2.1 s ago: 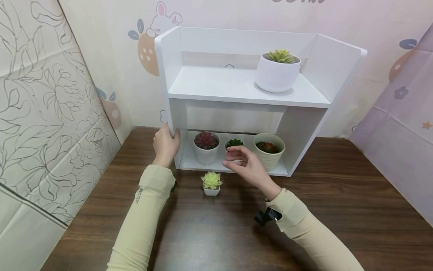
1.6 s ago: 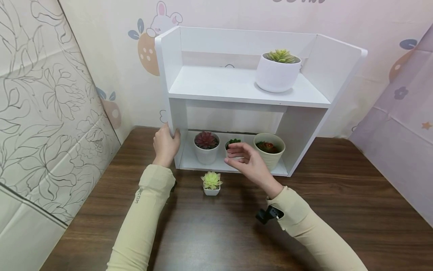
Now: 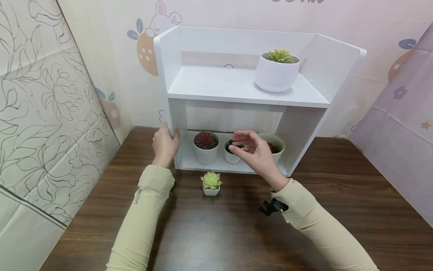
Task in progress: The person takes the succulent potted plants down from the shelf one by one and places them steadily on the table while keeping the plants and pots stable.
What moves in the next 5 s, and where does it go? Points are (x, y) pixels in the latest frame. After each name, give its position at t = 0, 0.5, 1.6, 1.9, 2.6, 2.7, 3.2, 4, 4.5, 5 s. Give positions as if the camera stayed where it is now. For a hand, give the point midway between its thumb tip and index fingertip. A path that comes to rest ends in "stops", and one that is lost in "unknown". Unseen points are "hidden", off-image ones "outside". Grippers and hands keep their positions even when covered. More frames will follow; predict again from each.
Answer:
right hand: (239, 141) (242, 136) (248, 127) (250, 123) (258, 116) (259, 115) (264, 109) (273, 99) (279, 95) (287, 89)

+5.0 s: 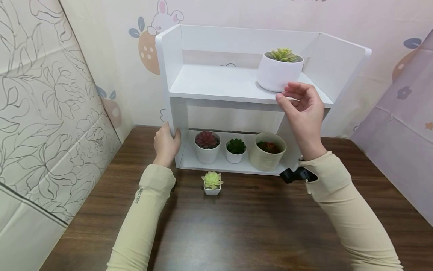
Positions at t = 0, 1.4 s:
right hand: (290, 89) (299, 69)

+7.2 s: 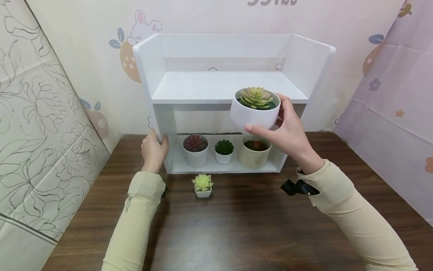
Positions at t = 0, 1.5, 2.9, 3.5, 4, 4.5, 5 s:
round white pot with yellow-green succulent: (255, 110) (241, 140) (236, 156) (235, 163) (235, 167) (234, 172) (234, 175)
right hand: (266, 110) (252, 141) (247, 159) (247, 164) (246, 168) (244, 173) (244, 175)

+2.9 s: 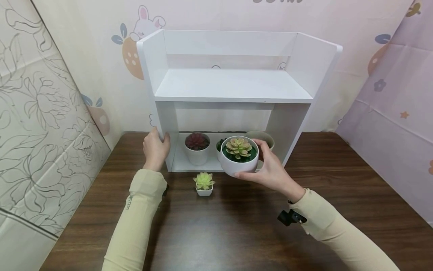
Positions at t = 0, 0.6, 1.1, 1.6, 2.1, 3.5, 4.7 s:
round white pot with yellow-green succulent: (239, 156) (238, 162) (237, 167) (237, 171) (236, 174) (237, 178) (241, 180)
right hand: (250, 159) (250, 163) (249, 167) (247, 172) (247, 174) (247, 179) (251, 182)

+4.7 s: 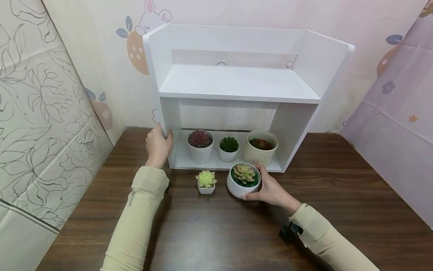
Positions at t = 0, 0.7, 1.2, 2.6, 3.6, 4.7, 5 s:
right hand: (254, 182) (255, 176) (252, 168) (232, 154) (220, 149) (211, 141) (209, 139)

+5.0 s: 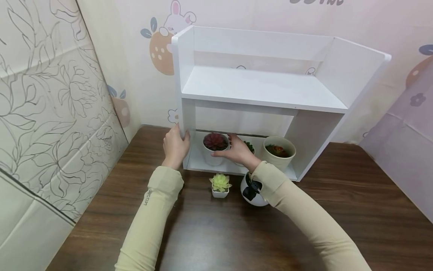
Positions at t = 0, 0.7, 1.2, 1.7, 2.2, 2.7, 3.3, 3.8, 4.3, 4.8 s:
white pot with red-purple succulent: (216, 148) (215, 148) (215, 149) (215, 148) (214, 149) (216, 149) (223, 150) (223, 157) (223, 163) (223, 170)
right hand: (225, 142) (224, 141) (220, 142) (221, 144) (221, 146) (222, 144) (229, 145) (231, 151) (231, 158) (231, 166)

